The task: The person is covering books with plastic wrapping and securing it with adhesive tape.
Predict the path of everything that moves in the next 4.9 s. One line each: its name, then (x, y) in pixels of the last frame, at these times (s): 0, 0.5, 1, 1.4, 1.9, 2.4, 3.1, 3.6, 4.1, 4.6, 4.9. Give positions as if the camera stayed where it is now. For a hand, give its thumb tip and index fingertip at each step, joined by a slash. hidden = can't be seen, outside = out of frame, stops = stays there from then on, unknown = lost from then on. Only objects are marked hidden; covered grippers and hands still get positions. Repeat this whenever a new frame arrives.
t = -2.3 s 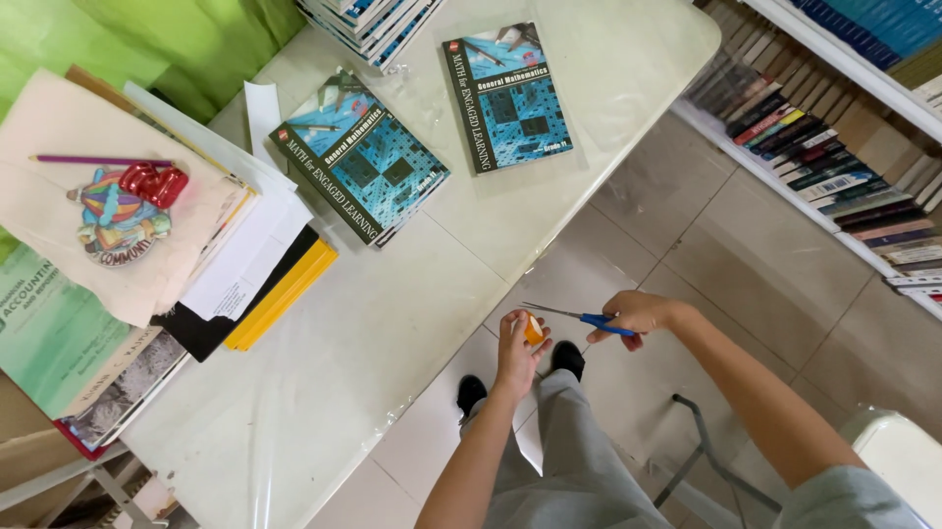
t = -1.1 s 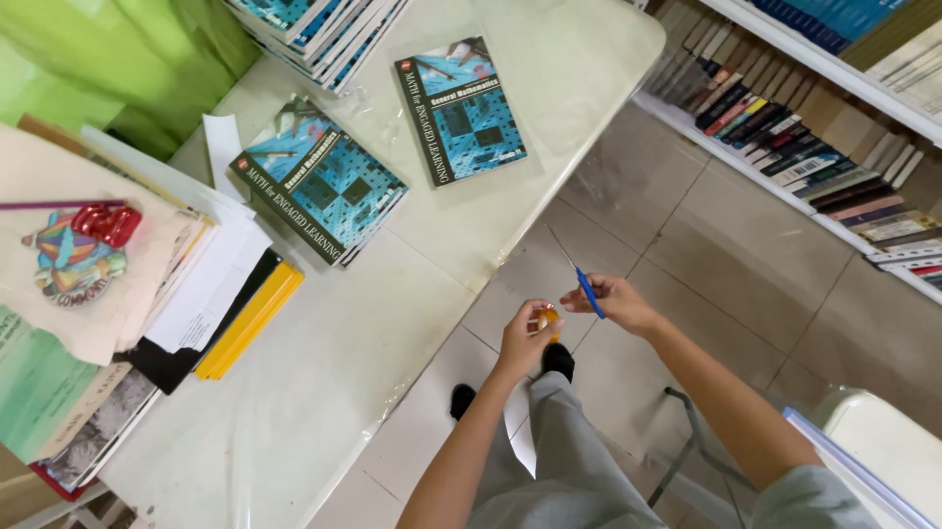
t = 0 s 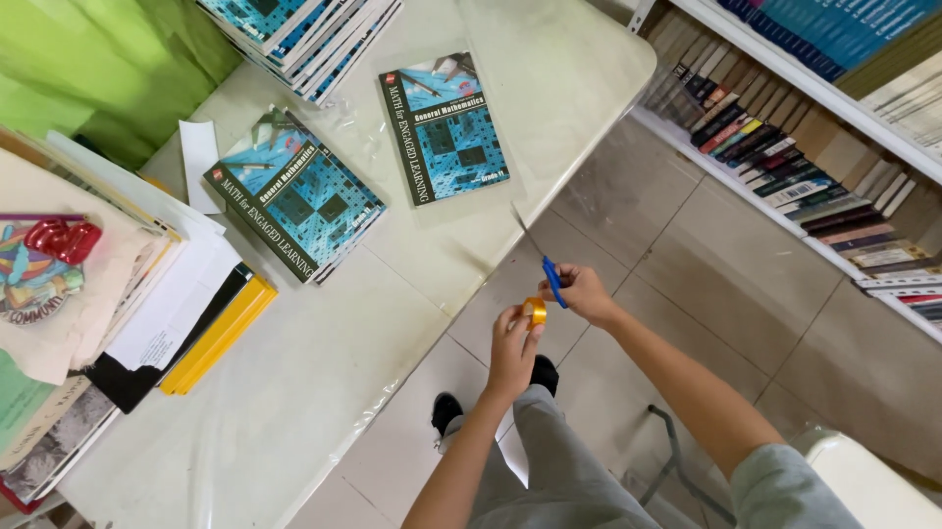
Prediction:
blue-handled scissors: (545, 262) (506, 233) (485, 243) (482, 236) (487, 236) (570, 247) (567, 273) (579, 286) (546, 296) (532, 311) (508, 305)
orange roll of tape: (536, 310) (533, 307) (530, 289) (530, 290) (529, 298) (532, 301) (536, 299) (537, 327) (526, 342) (509, 357) (493, 356)
left hand: (541, 327)/(533, 311) (527, 291)/(537, 309) (528, 283)/(541, 295) (534, 291)/(530, 295) (523, 290)/(534, 297) (521, 287)/(517, 286) (522, 286)/(527, 287) (542, 314)/(537, 309) (542, 352)/(528, 324) (526, 372)/(510, 328) (499, 382)/(490, 362)
right hand: (542, 292)/(546, 284) (518, 257)/(522, 253) (509, 257)/(510, 244) (508, 251)/(510, 232) (512, 254)/(518, 237) (588, 268)/(594, 265) (581, 289)/(602, 286) (592, 304)/(609, 303) (537, 323)/(542, 316) (524, 337)/(528, 336) (505, 336)/(508, 332)

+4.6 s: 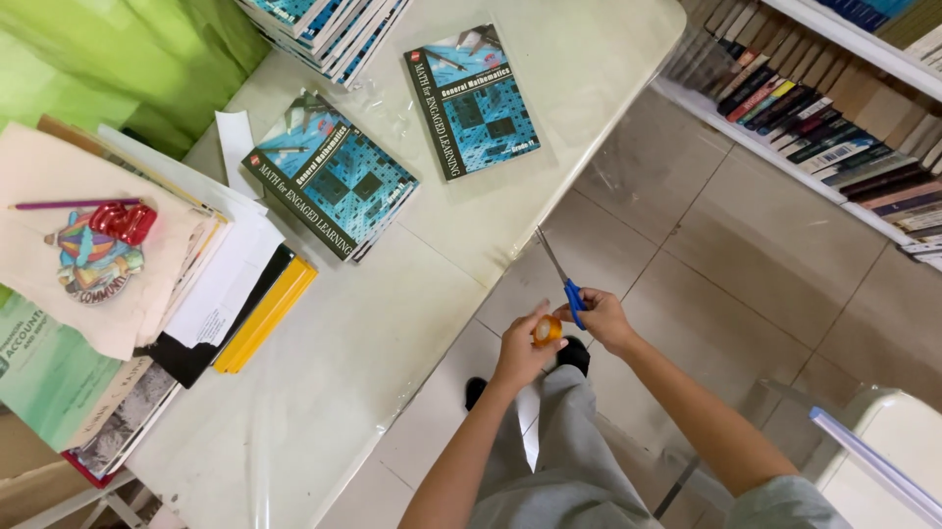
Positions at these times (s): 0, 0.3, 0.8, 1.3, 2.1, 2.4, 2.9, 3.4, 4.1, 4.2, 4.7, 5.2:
blue-handled scissors: (567, 284) (543, 278) (466, 297) (441, 316) (551, 321) (533, 321) (533, 320) (607, 303) (619, 215) (591, 206) (479, 182) (350, 190)
orange roll of tape: (546, 329) (530, 328) (493, 347) (498, 347) (498, 342) (496, 345) (500, 347) (531, 334) (525, 257) (499, 252) (344, 294) (324, 315)
left hand: (566, 342)/(547, 300) (538, 354)/(527, 334) (498, 341)/(497, 350) (495, 335)/(502, 349) (494, 338)/(489, 324) (489, 338)/(484, 332) (495, 342)/(489, 343) (534, 345)/(527, 331) (509, 260)/(513, 247) (488, 254)/(487, 241) (355, 304)/(343, 289) (336, 230)/(337, 243)
right hand: (560, 310)/(564, 308) (541, 309)/(543, 305) (491, 311)/(497, 304) (470, 308)/(464, 300) (561, 342)/(593, 337) (547, 341)/(576, 329) (544, 339)/(573, 326) (617, 324)/(644, 318) (627, 237)/(643, 236) (607, 230)/(616, 228) (486, 209)/(515, 198) (359, 213)/(378, 211)

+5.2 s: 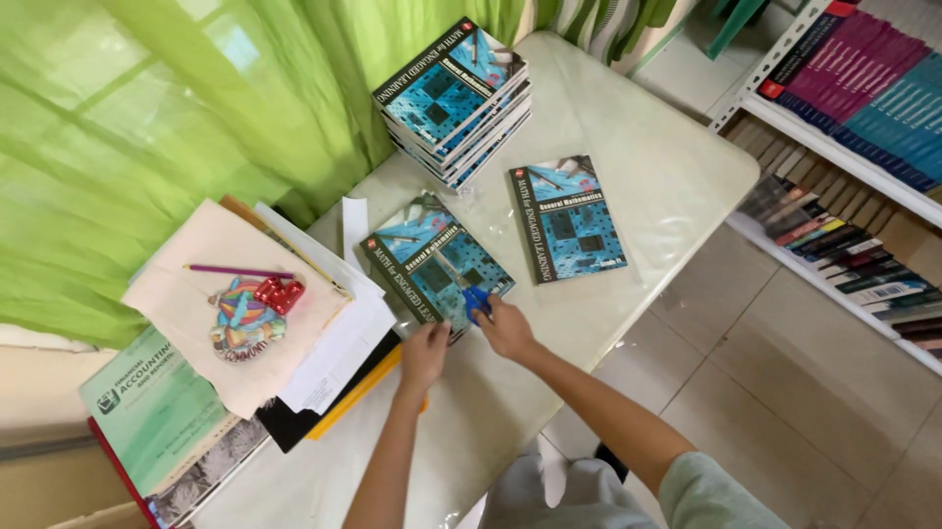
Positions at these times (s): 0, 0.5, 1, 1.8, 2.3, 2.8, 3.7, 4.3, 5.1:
blue-handled scissors: (465, 288) (445, 279) (453, 285) (453, 285) (453, 285) (453, 285) (450, 281) (443, 366) (433, 368)
left hand: (448, 325)/(443, 336) (456, 297)/(452, 297) (510, 278)/(510, 263) (544, 251)/(533, 248) (547, 251)/(536, 250) (545, 250)/(532, 250) (461, 289)/(432, 278) (436, 341)/(406, 345) (434, 306)/(415, 326)
right hand: (473, 311)/(487, 310) (473, 320)/(472, 304) (599, 256)/(604, 240) (611, 219)/(619, 210) (609, 221)/(617, 218) (602, 230)/(612, 226) (495, 272)/(498, 251) (464, 290)/(487, 263) (465, 293)/(478, 271)

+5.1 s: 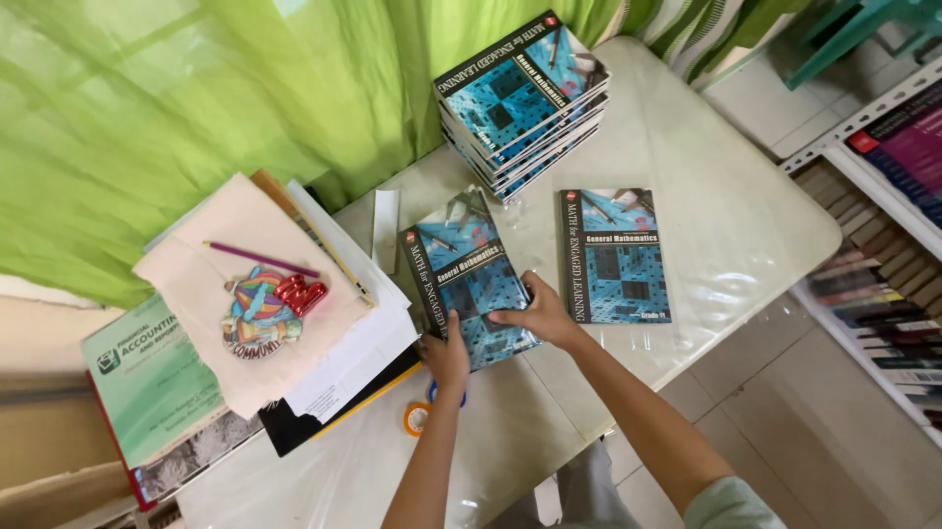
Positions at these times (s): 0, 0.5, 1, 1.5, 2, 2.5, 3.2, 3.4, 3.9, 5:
math textbook in loose clear plastic: (614, 256) (614, 256) (614, 256) (614, 256) (614, 256) (614, 256) (614, 256) (614, 256) (612, 251) (570, 278)
small stack of math textbooks: (471, 282) (490, 279) (512, 303) (521, 318) (518, 282) (586, 111) (538, 83) (538, 83) (520, 77) (520, 77)
left hand: (455, 316)/(430, 330) (495, 325)/(477, 297) (498, 339)/(471, 294) (504, 346)/(478, 316) (507, 307)/(483, 275) (518, 152)/(500, 148) (490, 110)/(486, 124) (490, 108)/(484, 135) (573, 260)/(572, 262) (534, 278)/(522, 262)
right hand: (493, 318)/(509, 293) (532, 322)/(552, 268) (526, 337)/(544, 298) (539, 337)/(539, 316) (545, 312)/(547, 284) (597, 142)/(599, 131) (561, 97)/(554, 136) (573, 102)/(565, 136) (651, 250)/(672, 239) (605, 293)/(622, 293)

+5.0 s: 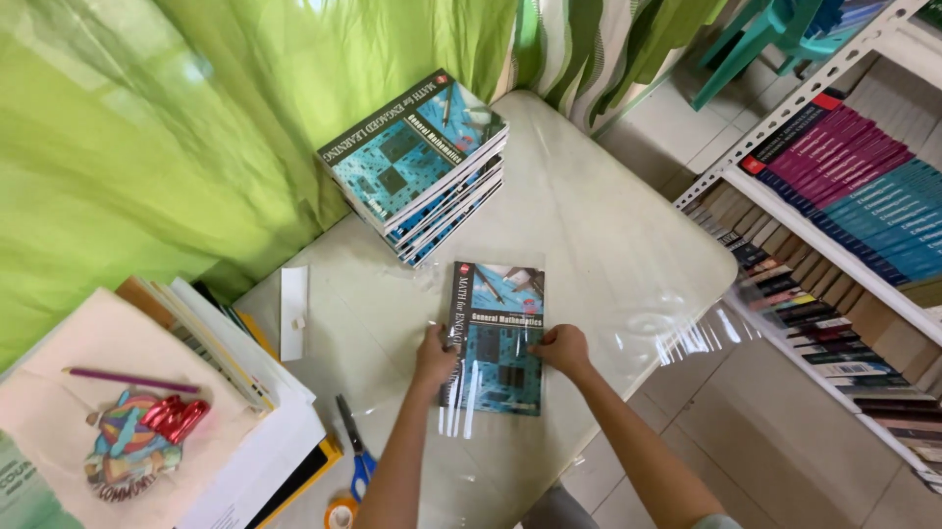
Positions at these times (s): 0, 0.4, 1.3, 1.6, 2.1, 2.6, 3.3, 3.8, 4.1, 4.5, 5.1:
math textbook in loose clear plastic: (495, 338) (453, 378) (436, 379) (437, 376) (437, 376) (436, 380) (437, 372) (438, 363) stops
left hand: (455, 345)/(442, 329) (405, 385)/(403, 359) (476, 439)/(449, 401) (480, 433)/(452, 400) (471, 424)/(456, 400) (474, 427)/(462, 402) (477, 418)/(465, 399) (470, 421)/(463, 395) (470, 417)/(462, 394) (465, 410)/(455, 388) (464, 400)/(455, 385)
right hand: (530, 350)/(548, 347) (475, 408)/(495, 407) (481, 396)/(486, 396) (486, 393)/(484, 393) (484, 395)/(485, 389) (493, 393)/(493, 391) (488, 390)/(491, 387) (513, 364)/(509, 367) (510, 367)/(504, 370) (511, 384)/(500, 372) (513, 383)/(499, 371)

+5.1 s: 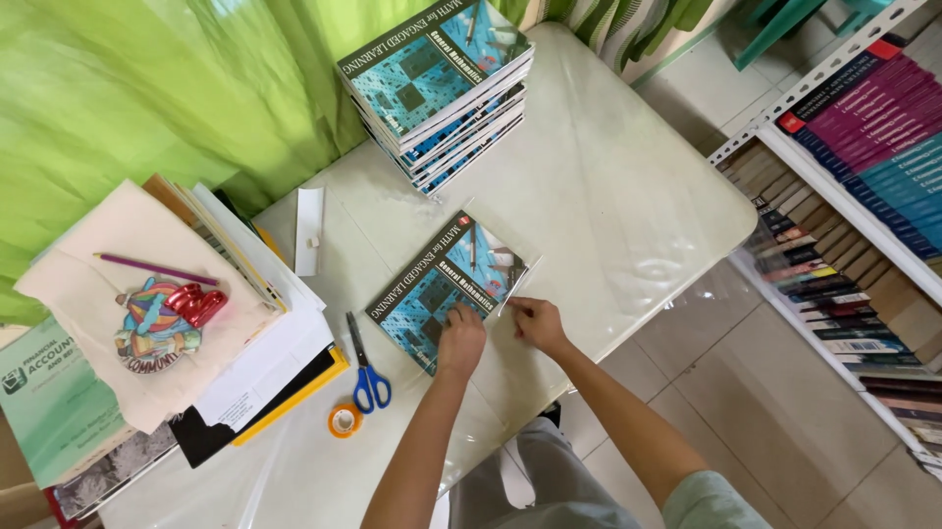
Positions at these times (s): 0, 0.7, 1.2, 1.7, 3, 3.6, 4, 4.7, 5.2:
math textbook in loose clear plastic: (447, 291) (446, 289) (448, 289) (446, 291) (471, 319) (474, 321) stops
left hand: (469, 325)/(462, 310) (468, 320)/(471, 284) (471, 321)/(477, 311) (469, 324)/(480, 303) (474, 364)/(493, 352) (448, 396)/(449, 388) (418, 403)/(417, 398) (495, 413)/(487, 377) (488, 395)/(480, 369)
right hand: (518, 313)/(506, 301) (514, 315)/(506, 298) (498, 334)/(491, 307) (505, 324)/(493, 309) (510, 365)/(505, 348) (498, 361)/(506, 349) (492, 360)/(504, 343) (489, 363)/(504, 349) (486, 366)/(505, 345)

